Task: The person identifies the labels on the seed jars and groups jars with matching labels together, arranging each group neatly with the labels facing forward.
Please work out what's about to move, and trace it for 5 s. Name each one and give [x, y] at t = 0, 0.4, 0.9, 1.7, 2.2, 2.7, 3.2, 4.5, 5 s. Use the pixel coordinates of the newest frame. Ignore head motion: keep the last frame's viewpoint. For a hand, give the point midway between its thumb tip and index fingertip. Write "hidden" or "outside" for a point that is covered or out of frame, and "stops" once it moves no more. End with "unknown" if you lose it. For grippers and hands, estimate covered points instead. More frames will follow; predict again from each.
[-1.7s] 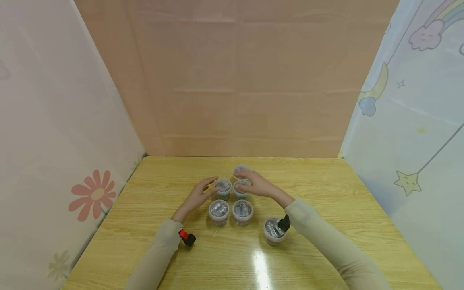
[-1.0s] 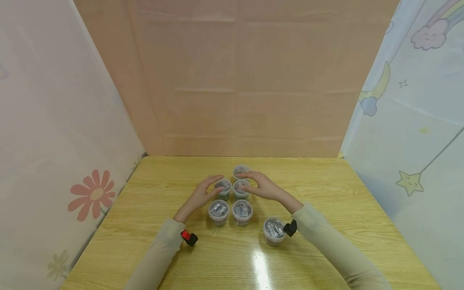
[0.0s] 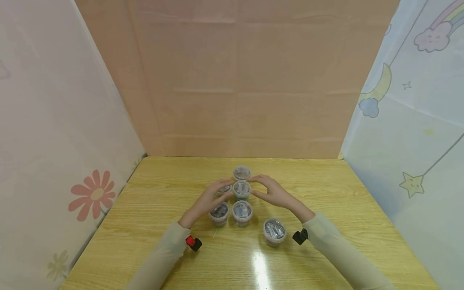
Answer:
left hand: [236, 190] [240, 193] [245, 197] [250, 201] [253, 204] [258, 209] [263, 213] [268, 223] [268, 224]
right hand: [253, 188] [254, 189] [257, 191] [264, 195] [267, 199] [270, 201] [272, 208] [275, 221] [275, 225]

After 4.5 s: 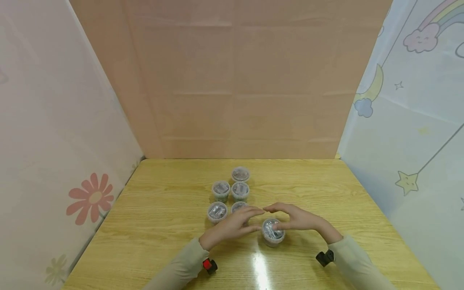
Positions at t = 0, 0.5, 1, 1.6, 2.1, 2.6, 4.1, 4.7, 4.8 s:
clear seed jar with purple label: [273, 231] [273, 231] [273, 231] [274, 231] [273, 231] [272, 228] [263, 215] [261, 212] [260, 211]
left hand: [267, 223] [267, 224] [270, 227] [271, 232] [271, 232] [271, 229] [265, 214] [261, 209] [261, 208]
right hand: [273, 220] [273, 225] [275, 228] [277, 231] [278, 232] [278, 227] [270, 213] [269, 208] [269, 208]

